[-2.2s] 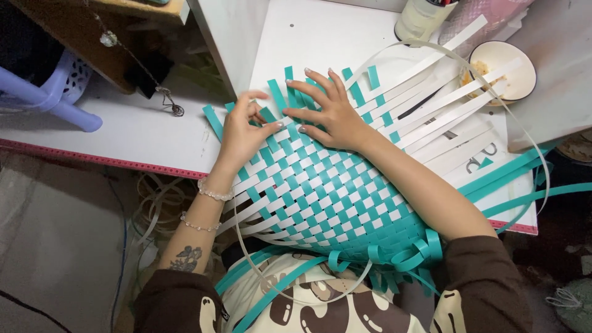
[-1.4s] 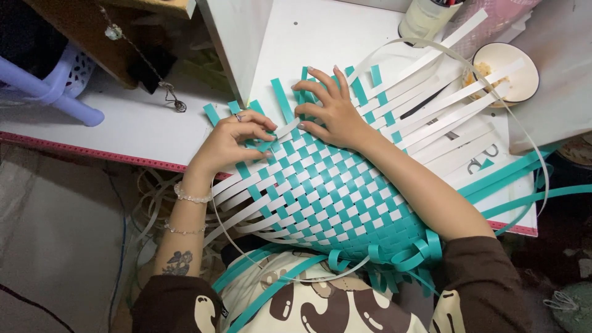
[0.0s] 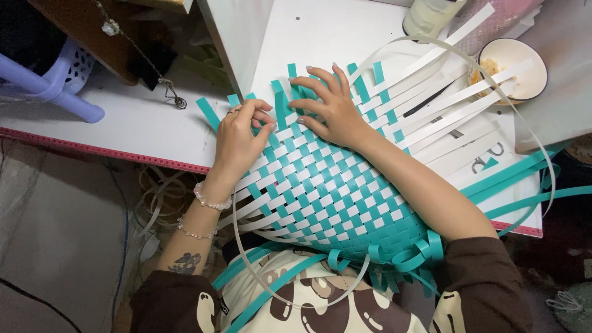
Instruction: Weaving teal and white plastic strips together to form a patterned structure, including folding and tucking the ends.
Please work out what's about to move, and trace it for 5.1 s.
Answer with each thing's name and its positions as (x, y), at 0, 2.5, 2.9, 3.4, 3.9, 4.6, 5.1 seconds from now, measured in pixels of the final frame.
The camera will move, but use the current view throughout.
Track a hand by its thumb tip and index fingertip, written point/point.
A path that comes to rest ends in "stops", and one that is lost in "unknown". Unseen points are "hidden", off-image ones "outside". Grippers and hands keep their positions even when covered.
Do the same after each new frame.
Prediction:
teal and white woven panel: (335, 187) (338, 169) (338, 171) (332, 165) (328, 176) (338, 177) (333, 177)
long white plastic strip: (409, 38) (423, 44) (423, 44) (423, 44) (391, 38) (403, 51) (408, 48)
left hand: (269, 127)/(269, 112) (268, 132)/(257, 130) (258, 127)/(236, 111) (260, 129)/(227, 106) (259, 135)/(242, 118) (264, 149)/(258, 141) (277, 135)/(263, 114)
right hand: (296, 116)/(292, 107) outside outside (349, 301)/(348, 285) (269, 130)/(264, 106) (281, 143)/(279, 108) (283, 140)/(276, 114)

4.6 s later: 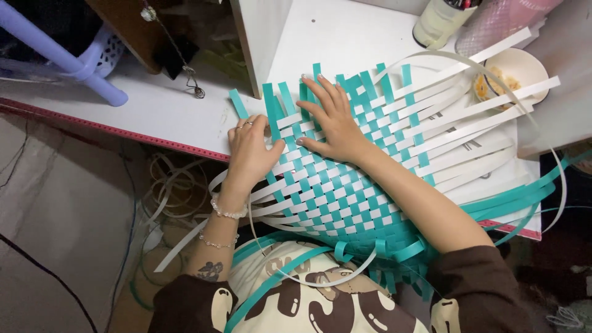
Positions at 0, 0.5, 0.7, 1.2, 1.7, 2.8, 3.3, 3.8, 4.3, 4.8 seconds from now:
long white plastic strip: (421, 54) (425, 51) (422, 50) (413, 52) (406, 44) (400, 55) (397, 55) (393, 55) stops
left hand: (277, 144)/(272, 136) (291, 131)/(279, 110) (287, 132)/(284, 122) (279, 133)/(282, 122) (272, 123)/(253, 104) (261, 136)/(256, 139) (255, 135)/(240, 130) (254, 132)/(262, 121) (253, 137)/(259, 125) (259, 135)/(259, 133)
right hand: (294, 139)/(295, 105) (296, 136)/(292, 110) (295, 136)/(290, 109) (296, 132)/(292, 118) (290, 120)/(292, 121) (291, 121)/(283, 109) (291, 123)/(282, 112) (290, 124)/(282, 114) (290, 124)/(282, 114) (287, 128)/(281, 112)

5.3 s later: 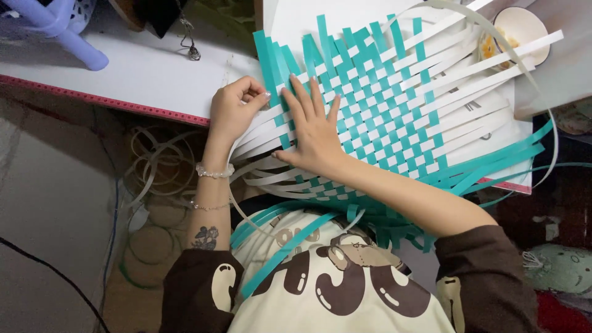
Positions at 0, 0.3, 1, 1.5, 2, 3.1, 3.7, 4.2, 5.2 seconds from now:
teal and white woven panel: (356, 137) (355, 142) (361, 137) (370, 136) (373, 132) (351, 140) stops
long white plastic strip: (402, 13) (393, 21) (368, 64) (344, 75) (293, 77) (309, 76) (308, 76) (310, 83) (313, 90)
left hand: (268, 99)/(269, 98) (265, 99)/(266, 98) (214, 113)/(217, 111) (174, 137)/(178, 137) (76, 150)/(80, 149) (221, 129)/(204, 101) (263, 121)/(255, 85) (255, 120)/(260, 96) (244, 120)/(258, 105)
right hand: (276, 153)/(281, 91) (281, 148)/(281, 90) (276, 144)/(284, 93) (276, 144)/(287, 89) (276, 139)/(284, 86) (377, 55)/(398, 17) (385, 55)/(398, 35) (394, 56)/(417, 27) (397, 56)/(395, 45)

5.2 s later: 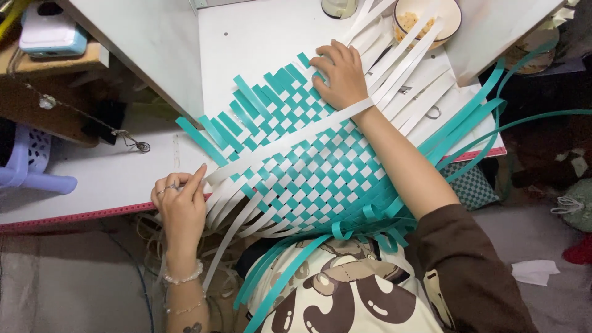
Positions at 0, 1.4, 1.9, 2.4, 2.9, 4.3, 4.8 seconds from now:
long white plastic strip: (246, 135) (256, 118) (250, 121) (250, 123) (247, 123) (248, 130) (242, 126)
left hand: (200, 182)/(205, 165) (319, 63)/(316, 59) (312, 59)/(310, 55) (312, 57)/(309, 56) (318, 58)/(316, 51) (310, 61)/(308, 61) (293, 50)/(291, 53)
right hand: (315, 75)/(311, 65) (349, 56)/(338, 54) (328, 58)/(328, 57) (330, 58)/(328, 60) (328, 61)/(324, 59) (308, 80)/(311, 54) (310, 82)/(314, 62)

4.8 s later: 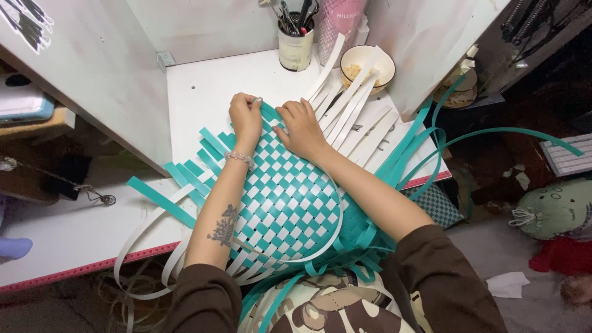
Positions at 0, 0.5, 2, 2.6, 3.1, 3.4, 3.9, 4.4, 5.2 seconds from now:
teal and white woven panel: (282, 199) (286, 198) (279, 195) (267, 198) (267, 191) (295, 177) (319, 170) (282, 182) (277, 177)
long white plastic strip: (211, 172) (214, 171) (203, 172) (203, 172) (203, 172) (213, 145) (195, 130) (181, 118) (179, 117)
left hand: (256, 100)/(255, 102) (257, 98)/(253, 101) (258, 99)/(252, 83) (215, 259)/(190, 260) (234, 253)/(226, 270) (248, 247)/(228, 271) (202, 221)/(170, 265) (215, 178)/(205, 172) (251, 181)/(242, 162)
right hand: (274, 127)/(276, 110) (280, 132)/(279, 113) (310, 148)/(317, 148) (306, 150)/(319, 149) (313, 146)/(330, 148) (368, 141)/(381, 148) (427, 143)/(457, 170) (332, 153)/(342, 147) (305, 165)/(304, 148)

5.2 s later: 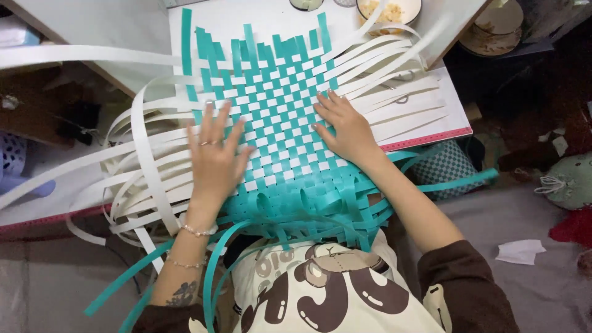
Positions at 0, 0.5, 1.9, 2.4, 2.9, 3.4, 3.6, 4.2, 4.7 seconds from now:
black tweezers: hidden hidden hidden hidden hidden (352, 59) (354, 60) (360, 40) (450, 21)
left hand: (253, 142)/(243, 122) (288, 173)/(266, 115) stops
right hand: (313, 125)/(313, 107) (357, 53)/(344, 51) (346, 49)/(352, 65) (371, 52)/(357, 61) (359, 48)/(355, 55) (371, 58)/(354, 61) (373, 60)/(368, 64) (362, 51)/(361, 39) (408, 5)/(412, 18)

